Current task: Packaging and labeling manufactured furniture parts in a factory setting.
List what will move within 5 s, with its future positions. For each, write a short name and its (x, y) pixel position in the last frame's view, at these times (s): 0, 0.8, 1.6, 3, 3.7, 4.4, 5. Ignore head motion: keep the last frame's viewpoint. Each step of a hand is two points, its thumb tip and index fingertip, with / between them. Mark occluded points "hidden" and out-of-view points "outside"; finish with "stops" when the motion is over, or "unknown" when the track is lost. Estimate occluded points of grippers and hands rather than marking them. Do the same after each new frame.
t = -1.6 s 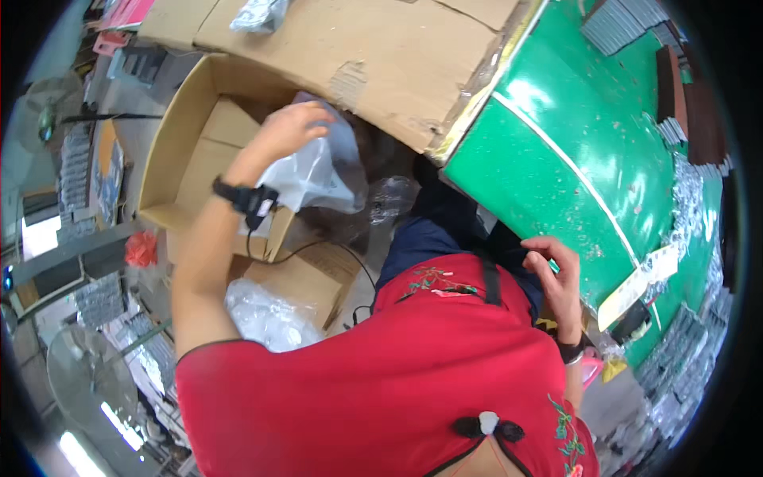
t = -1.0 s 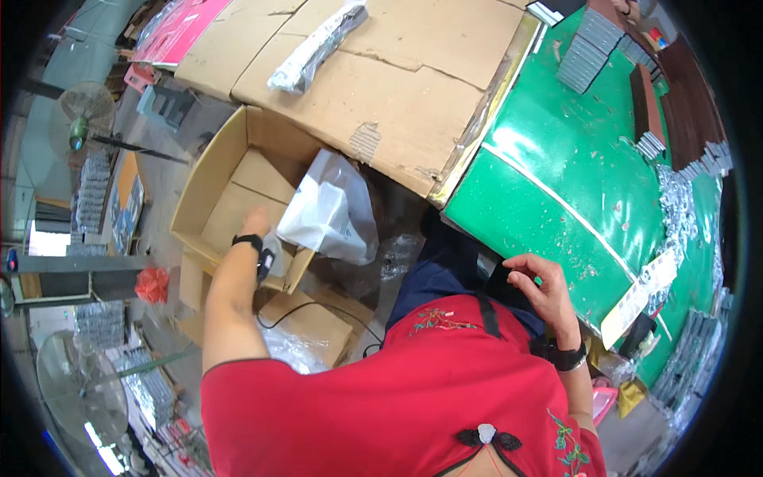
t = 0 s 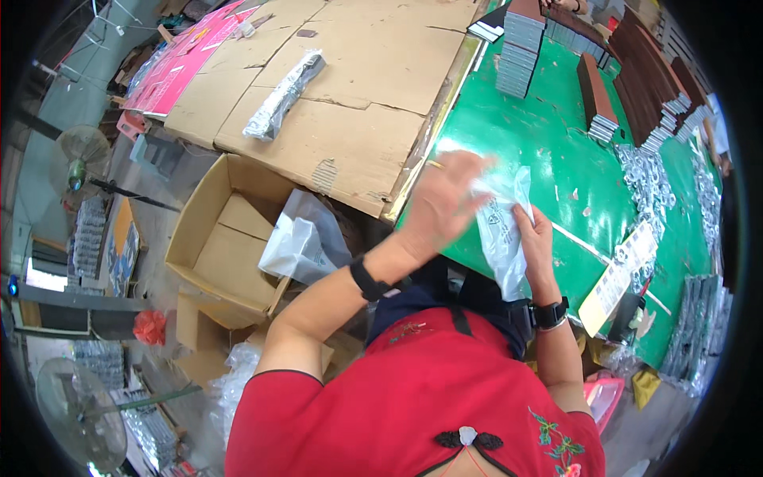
small translucent plastic bag: (504, 227) (525, 213) (524, 227) (509, 209) (505, 221) (498, 217) (492, 228)
bunch of brown furniture panels: (594, 91) (594, 91) (594, 91) (594, 91) (594, 92) (528, 180) (485, 206)
left hand: (482, 193)/(486, 165) (512, 199)/(522, 197) (523, 221)/(534, 187) (487, 257)/(489, 207) (486, 279)/(486, 231) (494, 261)/(491, 206) (459, 265)/(464, 258)
right hand: (515, 209)/(506, 206) (528, 212)/(514, 212) (530, 200)/(516, 195) (564, 214)/(572, 180) (589, 115)/(615, 100) (533, 251)/(561, 196) (517, 258)/(524, 204)

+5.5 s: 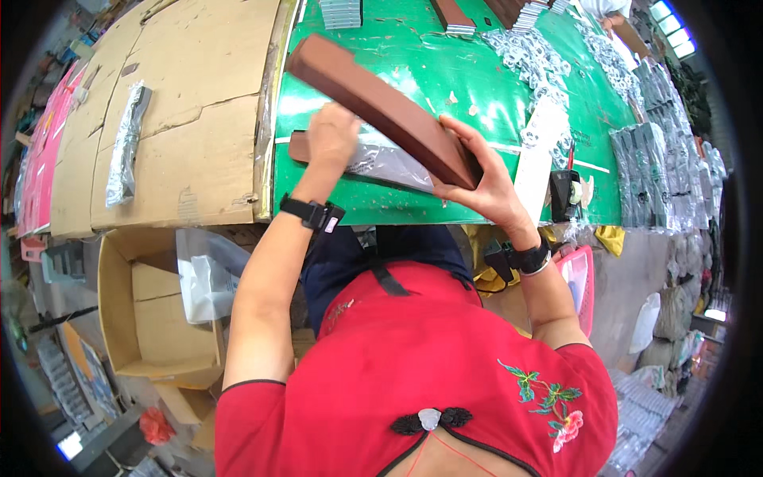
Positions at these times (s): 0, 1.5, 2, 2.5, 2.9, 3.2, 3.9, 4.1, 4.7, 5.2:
small translucent plastic bag: (384, 161) (371, 184) (360, 181) stops
bunch of brown furniture panels: (387, 112) (358, 150) (370, 150) (361, 153) stops
left hand: (354, 122)/(347, 114) (355, 202)/(365, 193) (349, 171)/(364, 122) (459, 198)/(480, 162) (511, 215)/(521, 196) (490, 228)/(508, 206) (517, 212)/(524, 208) (520, 219)/(528, 214) (521, 204)/(522, 199) (513, 169)/(511, 170)
right hand: (435, 193)/(441, 120) (412, 196)/(405, 131) (413, 177)/(394, 128) (533, 222)/(538, 219) (524, 215)/(526, 218) (531, 222)/(530, 223) (536, 220)/(530, 220) (526, 213)/(520, 211) (519, 214)/(520, 209) (523, 216)/(529, 206)

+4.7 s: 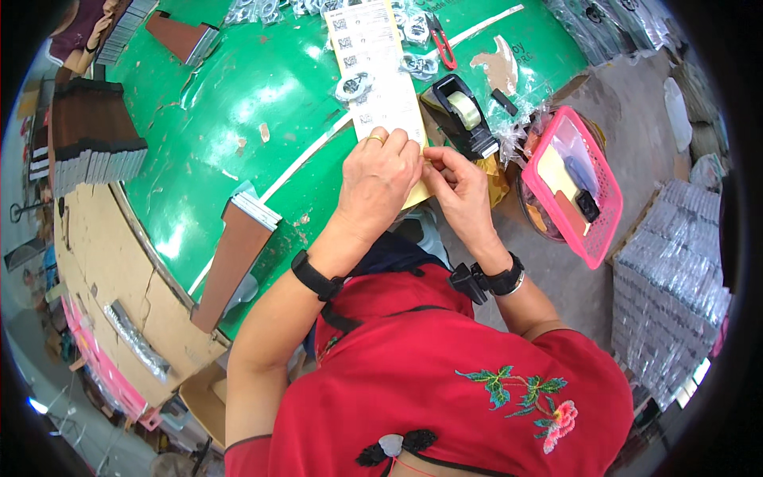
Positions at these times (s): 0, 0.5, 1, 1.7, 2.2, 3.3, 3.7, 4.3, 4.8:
white printed label sticker: (391, 138) (372, 141) (306, 248) (224, 280) stops
long clear plastic bag: hidden hidden hidden hidden hidden hidden hidden (358, 436) (304, 475)
left hand: (414, 160)/(409, 157) (371, 131)/(374, 131) (311, 259)/(297, 243) (218, 277)/(193, 260) (238, 289)/(195, 281) (256, 418)/(260, 409) (351, 418)/(345, 425) (361, 424)/(362, 425) outside
right hand: (423, 170)/(423, 158) (428, 170)/(429, 150) (317, 248)/(316, 253) (231, 258)/(252, 251) (262, 259)/(230, 241) (250, 298)/(243, 302) (256, 321)/(251, 325) (268, 328)/(262, 332) (288, 372)/(269, 371)

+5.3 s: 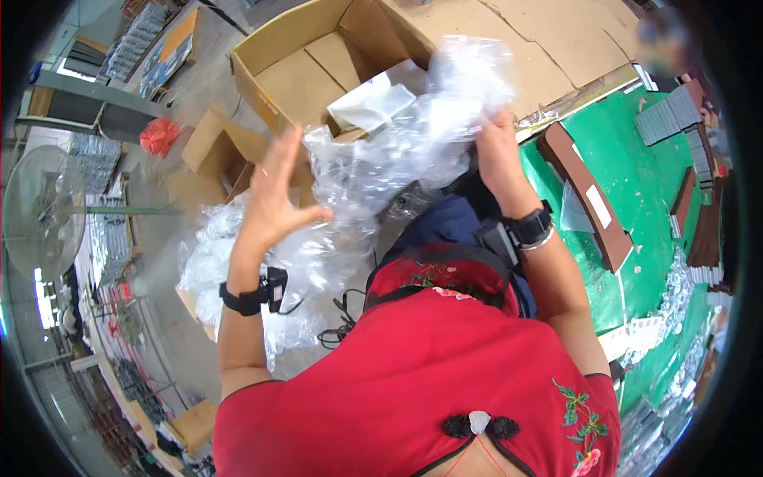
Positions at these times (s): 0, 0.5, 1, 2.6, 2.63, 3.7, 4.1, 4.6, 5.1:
long clear plastic bag: (447, 107) (549, 87) (549, 139) (525, 140) (521, 138) (503, 146) (517, 106) (542, 113) (544, 104)
crumpled bunch of clear plastic bags: (340, 215) (269, 104) (365, 83) (343, 64) stops
left hand: (334, 217)/(297, 134) (235, 103)/(234, 87) (306, 71)/(307, 74) (518, 113)/(510, 78) (503, 97)/(498, 73) (378, 24)/(386, 32) (544, 201)/(560, 121) (516, 156)/(527, 103) (503, 101)/(512, 98)
right hand: (461, 107)/(453, 88) (553, 94)/(552, 79) (540, 135)/(546, 120) (559, 156)/(556, 151) (562, 155)/(559, 151) (590, 224)/(582, 236) (579, 186)/(565, 202) (538, 176)/(557, 159) (538, 175)/(550, 158)

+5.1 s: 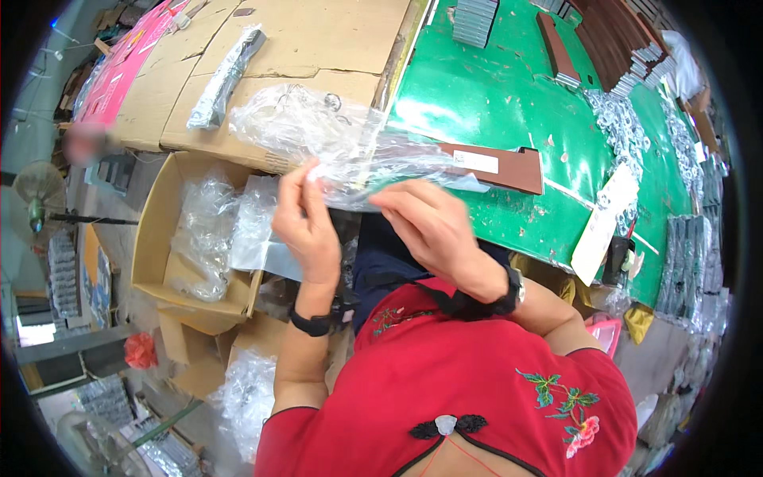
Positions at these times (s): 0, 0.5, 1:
long clear plastic bag: (348, 145) (420, 174) (415, 210)
left hand: (316, 178)/(323, 165) (432, 302)/(449, 281) (316, 160)/(322, 156)
right hand: (391, 210)/(387, 189) (447, 109)/(381, 93) (446, 134)/(353, 157)

